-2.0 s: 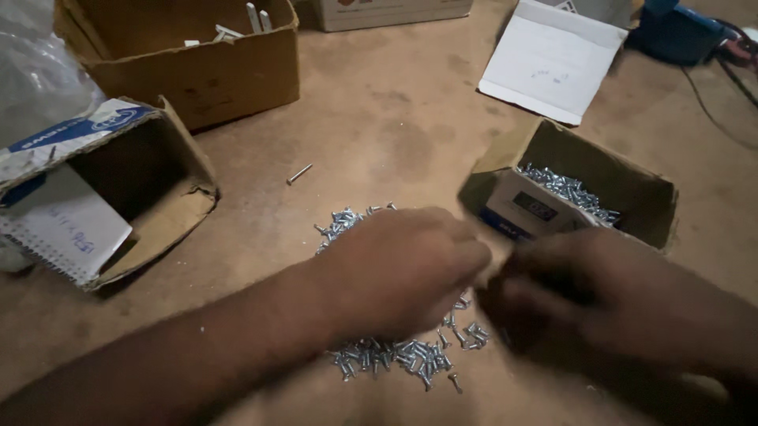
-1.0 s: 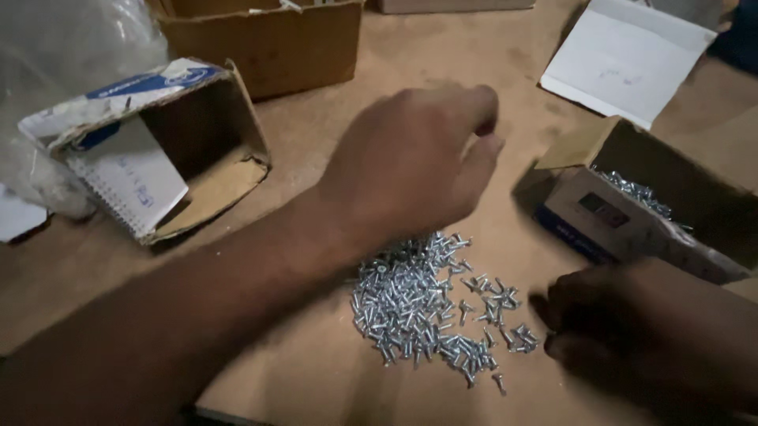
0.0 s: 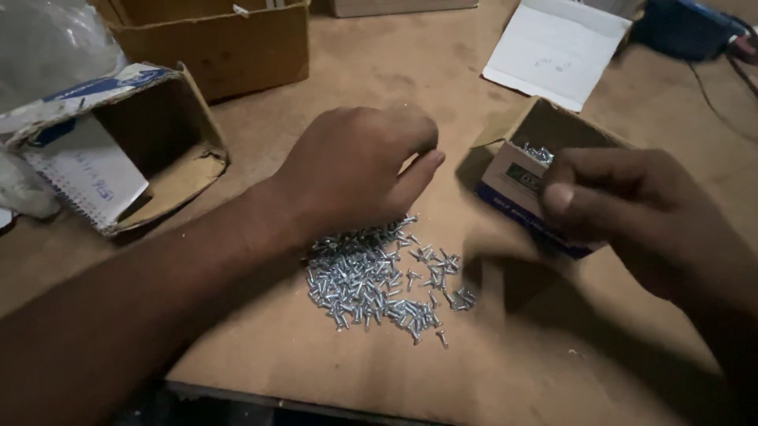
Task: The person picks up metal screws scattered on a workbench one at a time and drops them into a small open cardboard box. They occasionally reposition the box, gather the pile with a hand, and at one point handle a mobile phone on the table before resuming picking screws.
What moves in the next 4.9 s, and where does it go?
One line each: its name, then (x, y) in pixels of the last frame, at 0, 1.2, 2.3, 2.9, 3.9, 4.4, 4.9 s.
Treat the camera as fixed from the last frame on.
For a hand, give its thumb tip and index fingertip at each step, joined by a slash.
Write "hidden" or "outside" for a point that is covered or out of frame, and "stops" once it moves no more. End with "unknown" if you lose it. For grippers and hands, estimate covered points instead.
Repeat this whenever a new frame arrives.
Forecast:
left hand: (434, 159)/(420, 152) (463, 267)/(481, 255) (456, 203)/(445, 207) (442, 255)/(433, 258) (460, 178)/(437, 208) (469, 305)/(452, 292) (467, 293)/(448, 283)
right hand: (549, 199)/(559, 221) (552, 170)/(543, 147) (489, 269)/(493, 262) (650, 202)/(623, 235) (513, 278)/(525, 268) (699, 196)/(674, 216) (552, 299)/(546, 294)

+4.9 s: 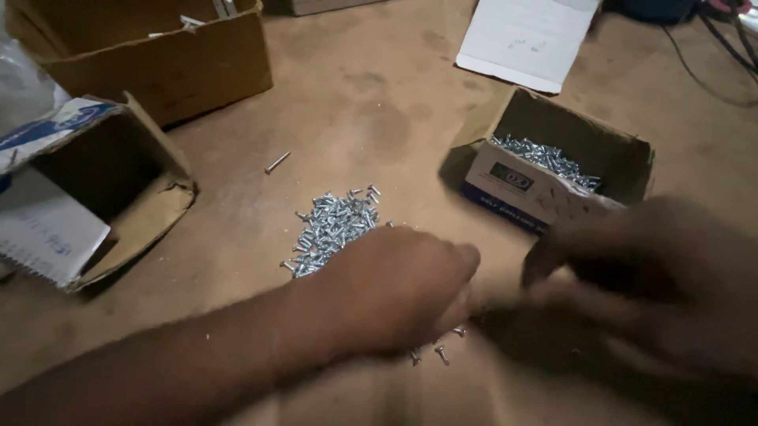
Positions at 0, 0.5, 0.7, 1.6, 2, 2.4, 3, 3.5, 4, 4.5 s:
handful of silver screws: hidden hidden hidden hidden (353, 166) (351, 145) hidden hidden hidden (348, 154)
left hand: (461, 297)/(441, 288) (457, 290)/(445, 277) (453, 277)/(449, 265) (440, 314)/(437, 307) (386, 103)/(368, 134) (372, 81)/(356, 133) (443, 162)/(403, 200) (451, 217)/(431, 215) (430, 270)/(439, 266) (365, 101)/(366, 133)
right hand: (548, 292)/(541, 286) (566, 236)/(572, 227) (613, 160)/(631, 203) (615, 191)/(605, 201) (506, 231)/(505, 238) (456, 309)/(434, 294) (465, 280)/(453, 272) (598, 145)/(584, 178) (600, 147)/(601, 215) (442, 304)/(433, 286)

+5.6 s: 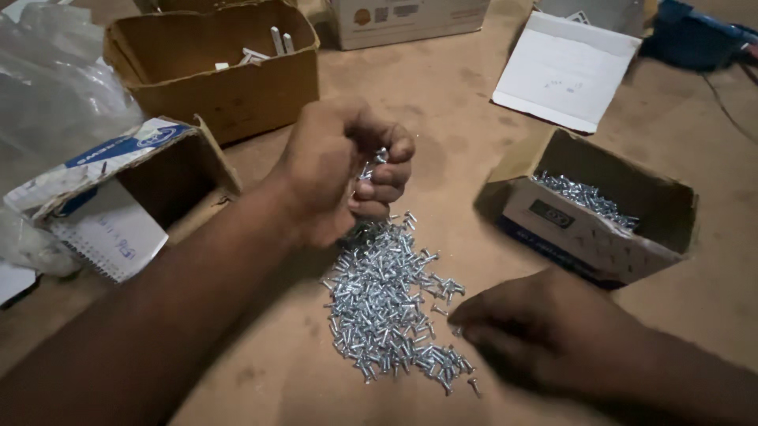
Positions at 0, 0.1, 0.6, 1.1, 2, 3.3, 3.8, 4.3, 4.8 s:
handful of silver screws: (373, 166) (378, 172) (447, 283) hidden hidden hidden (383, 172) hidden hidden
handful of silver screws: hidden hidden hidden hidden (636, 236) (583, 258) (601, 225) (619, 193) (637, 160)
left hand: (381, 124)/(385, 154) (398, 126)/(394, 164) (451, 320)/(437, 302) (460, 207)/(458, 227) (447, 298)/(450, 298) (448, 269)/(445, 258) (411, 108)/(396, 157) (430, 141)/(403, 175) (606, 57)/(612, 108)
right hand: (478, 341)/(463, 325) (474, 345)/(460, 329) (586, 242)/(593, 265) (481, 284)/(484, 293) (633, 187)/(620, 241) (590, 188)/(565, 265) (467, 289)/(480, 284) (735, 126)/(670, 150) outside/(675, 104)

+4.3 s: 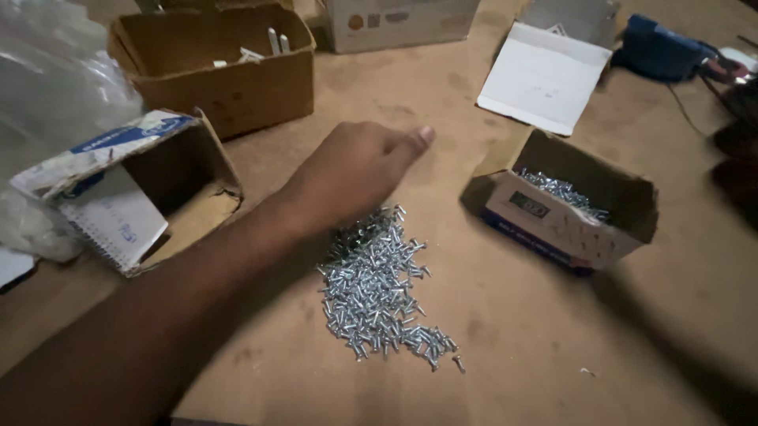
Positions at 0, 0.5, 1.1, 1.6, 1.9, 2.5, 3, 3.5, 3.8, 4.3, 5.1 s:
pile of small silver screws: (373, 284) (373, 284) (373, 284) (375, 309) (370, 297) (372, 284) (372, 284) (372, 283) (371, 293) (382, 295) (378, 286)
handful of silver screws: (590, 190) (606, 160) hidden hidden hidden hidden hidden hidden hidden hidden hidden
left hand: (418, 139)/(392, 172) (578, 66)/(585, 113) (594, 102)/(557, 108) (461, 242)/(456, 211) (435, 209)/(434, 187) (412, 191)/(405, 177) (397, 169)/(386, 162) (387, 180)/(373, 182) (412, 247)/(407, 211) (421, 260)/(430, 255) (434, 260)/(438, 225)
right hand: (685, 129)/(632, 150) (718, 65)/(637, 110) (646, 111)/(636, 119) (467, 376)/(423, 369) (451, 333)/(405, 315) (508, 360)/(485, 338) (453, 423)/(422, 402) (478, 324)/(442, 287) (543, 266)/(506, 223) (520, 281)/(494, 245) (486, 279)/(470, 257)

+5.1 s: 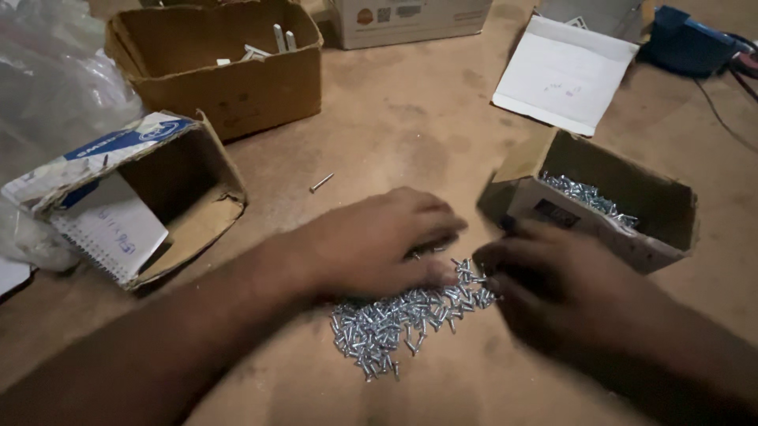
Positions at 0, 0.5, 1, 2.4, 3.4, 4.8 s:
small bunch of silver screws: hidden hidden hidden (396, 213) (397, 194) (392, 217)
left hand: (448, 269)/(452, 231) (412, 255)/(417, 254) (458, 255)/(458, 238) (425, 192)/(433, 204) (395, 169)/(402, 188) (417, 198)/(421, 207)
right hand: (502, 287)/(485, 263) (571, 241)/(559, 237) (533, 328)/(515, 317) (498, 297)/(485, 282) (504, 264)/(493, 263) (512, 269)/(504, 274)

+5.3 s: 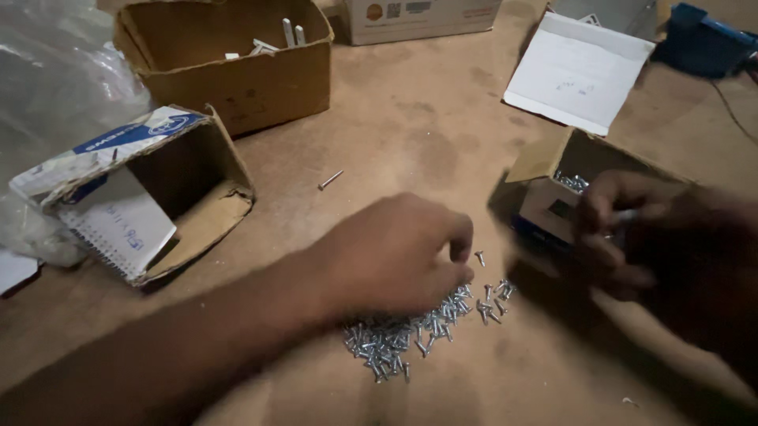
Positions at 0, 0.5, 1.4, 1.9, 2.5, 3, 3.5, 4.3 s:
small bunch of silver screws: (618, 225) hidden hidden (630, 240) hidden hidden hidden hidden
left hand: (454, 272)/(453, 259) (449, 219)/(443, 223) (436, 275)/(439, 272) (461, 298)/(460, 284) (433, 176)/(424, 203) (453, 288)/(444, 276) (427, 171)/(428, 199) (451, 265)/(445, 251)
right hand: (614, 204)/(594, 229) (490, 297)/(474, 280) (541, 286)/(528, 277) (645, 210)/(614, 241) (488, 307)/(487, 309) (510, 283)/(495, 264) (477, 297)/(468, 285) (645, 163)/(620, 217)

